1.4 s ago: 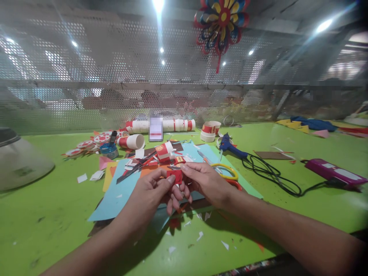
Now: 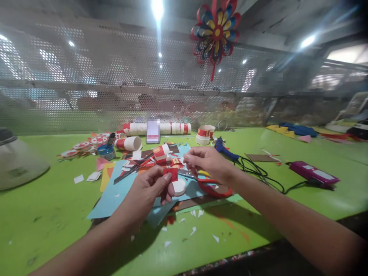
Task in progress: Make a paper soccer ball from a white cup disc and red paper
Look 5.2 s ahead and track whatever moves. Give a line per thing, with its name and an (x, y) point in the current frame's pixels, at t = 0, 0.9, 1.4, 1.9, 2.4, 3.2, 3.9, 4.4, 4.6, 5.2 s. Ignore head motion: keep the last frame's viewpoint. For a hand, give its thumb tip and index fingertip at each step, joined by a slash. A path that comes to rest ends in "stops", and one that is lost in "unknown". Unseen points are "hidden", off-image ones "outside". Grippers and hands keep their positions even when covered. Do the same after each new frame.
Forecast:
small red paper piece: (171, 174) (171, 174) (168, 171) (160, 165) (140, 148) (145, 153) (146, 156) stops
large scissors with red and yellow handles: (198, 177) (198, 177) (198, 177) (199, 177) (212, 167) (172, 177) (175, 181) (175, 184) stops
left hand: (176, 174)/(171, 184) (177, 177)/(177, 179) (171, 173)/(168, 177) (165, 165)/(161, 171) (144, 148)/(142, 152) (149, 152)/(151, 155) (151, 153)/(153, 159) (152, 154)/(153, 161) stops
right hand: (181, 158)/(187, 167) (171, 171)/(176, 176) (209, 167)/(211, 171) (212, 180)/(198, 169) (213, 182)/(207, 167) (190, 195)/(183, 192) (186, 196)/(182, 192) (185, 196)/(180, 191) (185, 197)/(177, 191) (185, 198)/(175, 190)

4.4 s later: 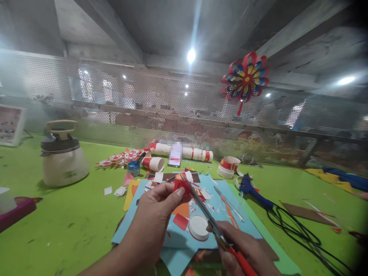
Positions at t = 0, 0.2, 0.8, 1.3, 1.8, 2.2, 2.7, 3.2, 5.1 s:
small red paper piece: (183, 190) (182, 191) (183, 190) (183, 190) (183, 190) (189, 196) (200, 226) (202, 232) (198, 233)
large scissors with red and yellow handles: (219, 235) (219, 236) (221, 238) (223, 241) (222, 242) (232, 226) (268, 266) outside hidden
left hand: (188, 188)/(187, 195) (188, 189)/(186, 197) (189, 190)/(187, 198) (189, 191)/(185, 200) (190, 191)/(187, 199) (195, 195)/(188, 205) (209, 230)/(199, 237) (208, 238)/(203, 244) (205, 240)/(204, 247)
right hand: (217, 247)/(207, 235) (217, 249)/(204, 235) (220, 252)/(202, 234) (222, 255)/(203, 237) (219, 254)/(203, 240) (228, 239)/(216, 229) outside/(246, 255) outside/(261, 269) unknown

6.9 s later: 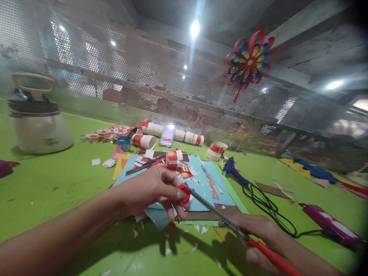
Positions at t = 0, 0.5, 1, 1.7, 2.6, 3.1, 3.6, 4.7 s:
small red paper piece: (184, 193) (184, 193) (183, 193) (183, 194) (184, 193) (183, 193) (184, 193) (183, 203)
large scissors with red and yellow handles: (238, 232) (238, 231) (237, 231) (237, 231) (235, 231) (234, 230) (237, 232) (220, 202)
right hand: (241, 255)/(217, 219) (235, 239)/(223, 220) (238, 253)/(216, 224) (241, 252)/(218, 223) unknown

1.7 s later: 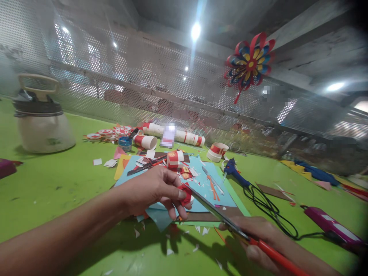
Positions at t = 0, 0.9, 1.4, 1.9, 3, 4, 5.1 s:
small red paper piece: (185, 194) (185, 194) (185, 193) (185, 193) (185, 203) (185, 203) (190, 181)
large scissors with red and yellow handles: (239, 232) (236, 231) (235, 231) (238, 233) (221, 203) (227, 230) (227, 230)
left hand: (192, 199)/(185, 201) (190, 199)/(187, 202) (189, 198)/(185, 200) (190, 199)/(186, 201) (189, 207)/(184, 206) (189, 208)/(187, 209) (196, 182)/(189, 187)

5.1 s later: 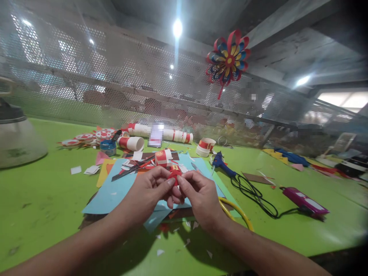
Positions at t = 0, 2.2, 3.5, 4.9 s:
small red paper piece: (175, 178) (167, 170) (166, 171) (174, 190)
large scissors with red and yellow handles: (225, 206) hidden (209, 214) (234, 200)
left hand: (181, 178)/(175, 184) (173, 169)/(170, 175) (171, 170)/(168, 175) (175, 190)/(173, 193)

